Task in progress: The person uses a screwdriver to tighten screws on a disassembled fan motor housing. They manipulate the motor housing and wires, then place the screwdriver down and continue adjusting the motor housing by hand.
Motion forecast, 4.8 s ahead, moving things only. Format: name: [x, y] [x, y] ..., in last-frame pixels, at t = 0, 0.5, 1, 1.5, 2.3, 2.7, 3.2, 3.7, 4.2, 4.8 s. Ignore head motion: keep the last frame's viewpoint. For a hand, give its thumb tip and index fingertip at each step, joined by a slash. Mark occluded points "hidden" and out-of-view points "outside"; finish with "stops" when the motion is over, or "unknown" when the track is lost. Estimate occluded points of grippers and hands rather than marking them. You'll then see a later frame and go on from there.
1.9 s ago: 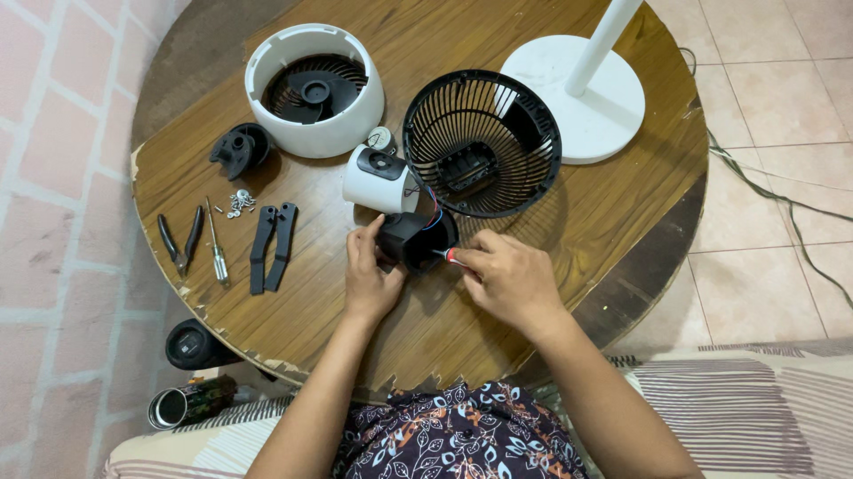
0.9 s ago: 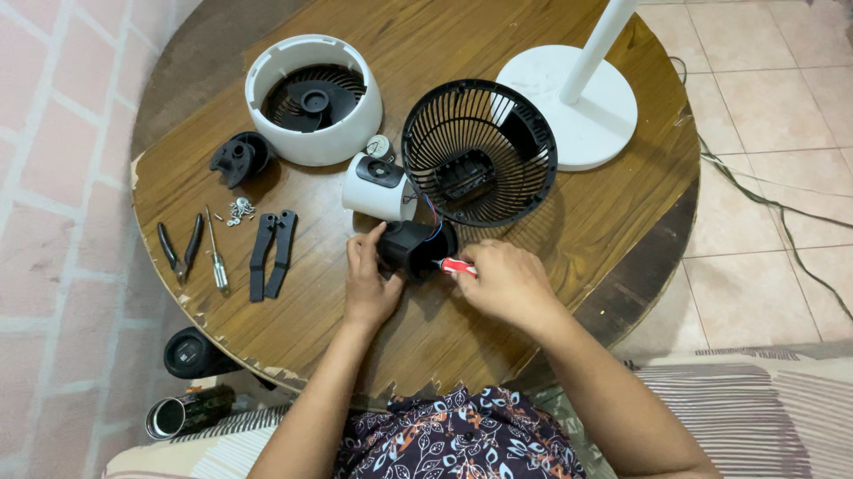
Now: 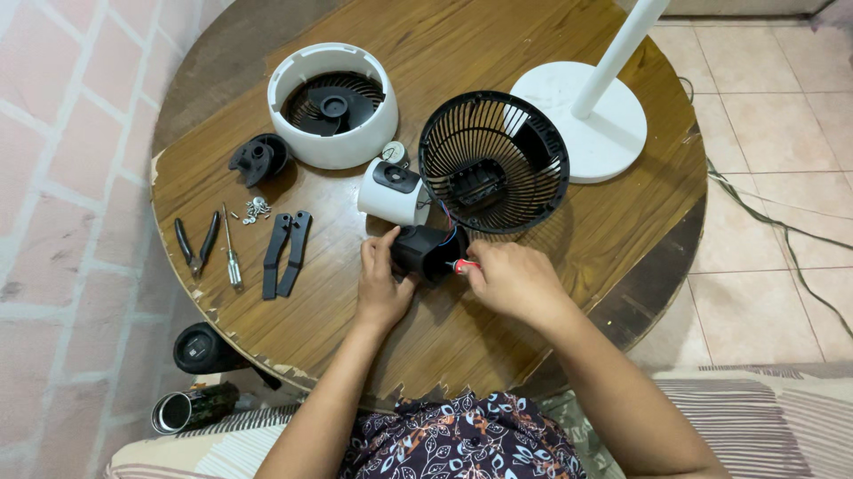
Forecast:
left hand: [414, 272]/[395, 227] [414, 272]/[394, 227] [411, 272]/[394, 228] [412, 271]/[393, 228] [411, 274]/[391, 229] [388, 271]/[386, 232] [408, 276]/[388, 233] stops

